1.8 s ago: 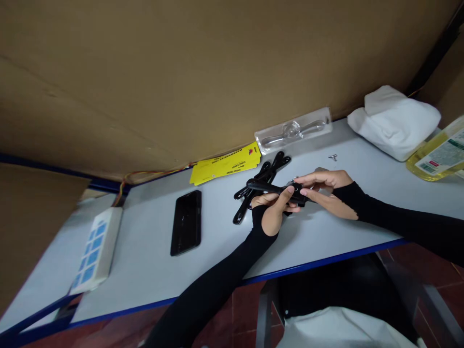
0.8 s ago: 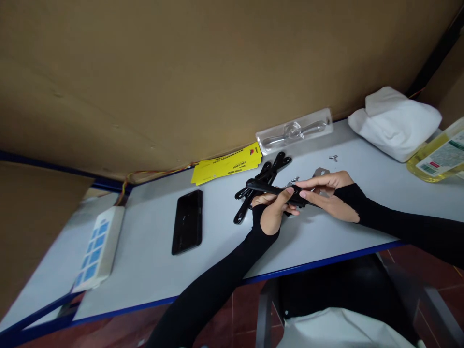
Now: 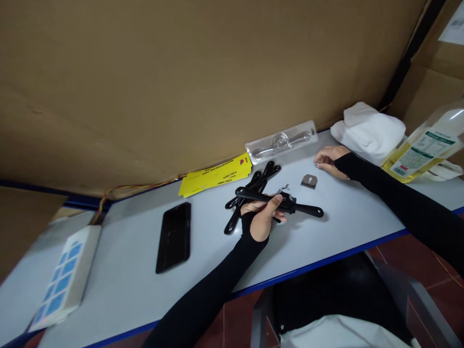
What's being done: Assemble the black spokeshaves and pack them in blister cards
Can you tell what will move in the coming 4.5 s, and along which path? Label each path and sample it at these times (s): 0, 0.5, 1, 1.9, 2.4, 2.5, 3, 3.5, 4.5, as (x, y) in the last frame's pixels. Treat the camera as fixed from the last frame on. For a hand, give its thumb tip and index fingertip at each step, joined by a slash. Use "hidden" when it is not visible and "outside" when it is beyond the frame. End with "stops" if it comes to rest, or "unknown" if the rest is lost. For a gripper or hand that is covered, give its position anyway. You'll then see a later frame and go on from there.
small silver screw: (317, 162) (287, 198) (285, 196) stops
right hand: (317, 166)/(314, 166) (291, 201)/(290, 200) (290, 197)/(284, 201) (284, 205)/(290, 203) (289, 201)/(290, 204) (289, 202)/(291, 204) (290, 207)/(293, 210) (297, 206)/(291, 203) (307, 207)/(301, 209)

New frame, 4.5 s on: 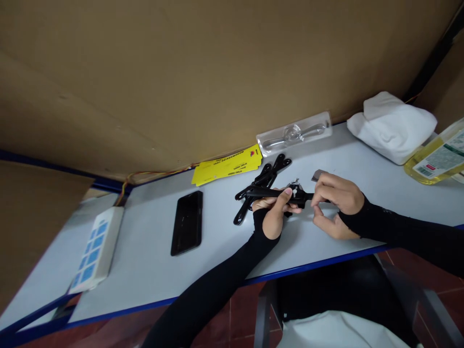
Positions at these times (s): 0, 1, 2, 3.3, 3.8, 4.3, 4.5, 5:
black spokeshave: (296, 196) (296, 197) (296, 196) (298, 198) (300, 199) (297, 198) (300, 194) (308, 188)
left hand: (293, 187)/(291, 197) (292, 186)/(293, 199) (293, 186)/(294, 201) (297, 186)/(297, 201) (300, 192)/(303, 203) (301, 199)/(300, 190) (301, 196)/(301, 191) (300, 184)/(303, 196)
right hand: (319, 204)/(313, 206) (315, 202)/(298, 187) (310, 203)/(296, 189) (303, 195)/(301, 195) (301, 191)/(312, 196) (304, 189)/(314, 201) (303, 188)/(313, 197) (304, 196)/(300, 179)

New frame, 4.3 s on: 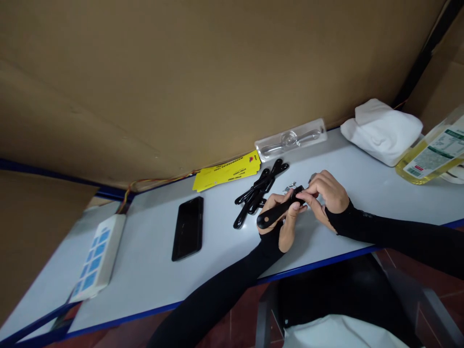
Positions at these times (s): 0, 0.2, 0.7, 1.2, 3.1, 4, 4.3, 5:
black spokeshave: (294, 199) (297, 196) (304, 191) (319, 159) (315, 153) stops
black spokeshave: (262, 182) (262, 182) (262, 182) (262, 181) hidden (289, 190) (292, 189) (311, 181)
gray metal blade: hidden hidden hidden (322, 175) (319, 174) (298, 185) (305, 182) (321, 158)
left hand: (298, 200)/(296, 192) (297, 198)/(298, 193) (296, 186)/(300, 198) (260, 169)/(263, 173) unknown
right hand: (300, 191)/(310, 202) (299, 190)/(309, 198) (301, 198)/(297, 182) (318, 163)/(318, 152) (313, 179)/(322, 172) (299, 188)/(302, 187) (299, 184)/(304, 181) (318, 159)/(324, 162)

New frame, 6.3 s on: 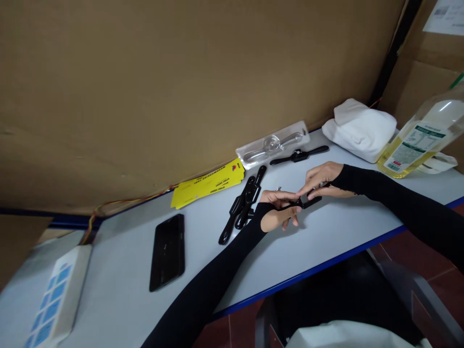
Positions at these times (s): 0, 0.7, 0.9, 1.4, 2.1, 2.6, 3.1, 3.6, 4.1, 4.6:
black spokeshave: (308, 200) (299, 192) (299, 193) (295, 197) (262, 195) (264, 194) (266, 195) (267, 197) (286, 213) (285, 212)
gray metal blade: (304, 198) (299, 190) (298, 190) (295, 193) (261, 193) (264, 191) (266, 193) (267, 194) (283, 206) (284, 207)
small black cap plate: hidden hidden hidden hidden (285, 211) (292, 207) (302, 199) (314, 200) (293, 207) (294, 205)
left hand: (307, 210)/(303, 201) (304, 202)/(296, 190) (305, 201)/(297, 186) (292, 189)/(290, 189) (253, 190)/(253, 191) (259, 191)/(257, 191) (259, 189)/(257, 193) (260, 190)/(259, 195) (284, 204)/(283, 208) (284, 202)/(283, 208)
right hand: (307, 197)/(297, 196) (298, 195)/(302, 190) (297, 195)/(300, 189) (293, 192)/(296, 189) (281, 220)/(274, 215) (287, 212)/(289, 215) (302, 206)/(298, 195) (314, 199)/(312, 196) (289, 212)/(294, 211) (290, 210)/(297, 214)

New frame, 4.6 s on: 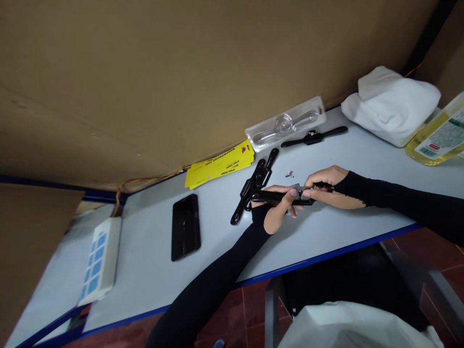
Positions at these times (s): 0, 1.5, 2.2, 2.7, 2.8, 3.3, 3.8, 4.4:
small black cap plate: (307, 190) (298, 187) (317, 158) (302, 194) (300, 193) stops
right hand: (303, 195)/(310, 200) (298, 190)/(297, 183) (318, 153)/(309, 151) (301, 190)/(298, 191) (295, 191)/(299, 189) (300, 196)/(296, 189) (302, 193)/(293, 188) (301, 190)/(289, 181)

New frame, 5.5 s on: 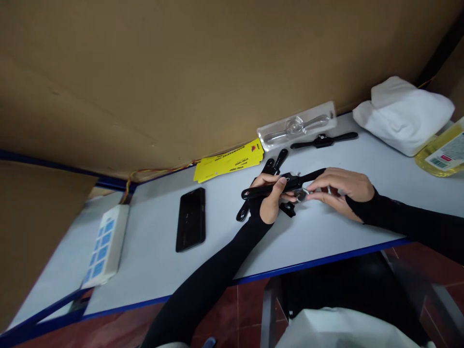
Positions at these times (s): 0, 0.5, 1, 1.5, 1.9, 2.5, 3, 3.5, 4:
black spokeshave: (289, 184) (299, 194) (301, 194) (302, 193) (303, 193) (304, 195) (305, 196) (301, 192) (306, 193)
small black cap plate: (291, 181) (299, 190) (302, 189) (305, 188) (305, 188) (306, 190) (305, 191) (303, 187) (308, 188)
small silver screw: (307, 192) (301, 185) (305, 187) (306, 189) (305, 190) (305, 190) (307, 190) (304, 188) (307, 191)
left hand: (287, 176)/(278, 182) (302, 183)/(295, 190) (302, 185)/(297, 191) (305, 187)/(299, 191) (304, 188)/(298, 192) (306, 187)/(298, 193) (308, 188)/(300, 193) (304, 186)/(295, 190) (307, 188)/(300, 193)
right hand: (306, 196)/(306, 194) (311, 187)/(300, 188) (309, 187)/(313, 195) (310, 189)/(319, 199) (310, 191)/(315, 196) (310, 195)/(306, 191) (304, 189)/(306, 193) (312, 191)/(308, 191) (307, 193)/(318, 205)

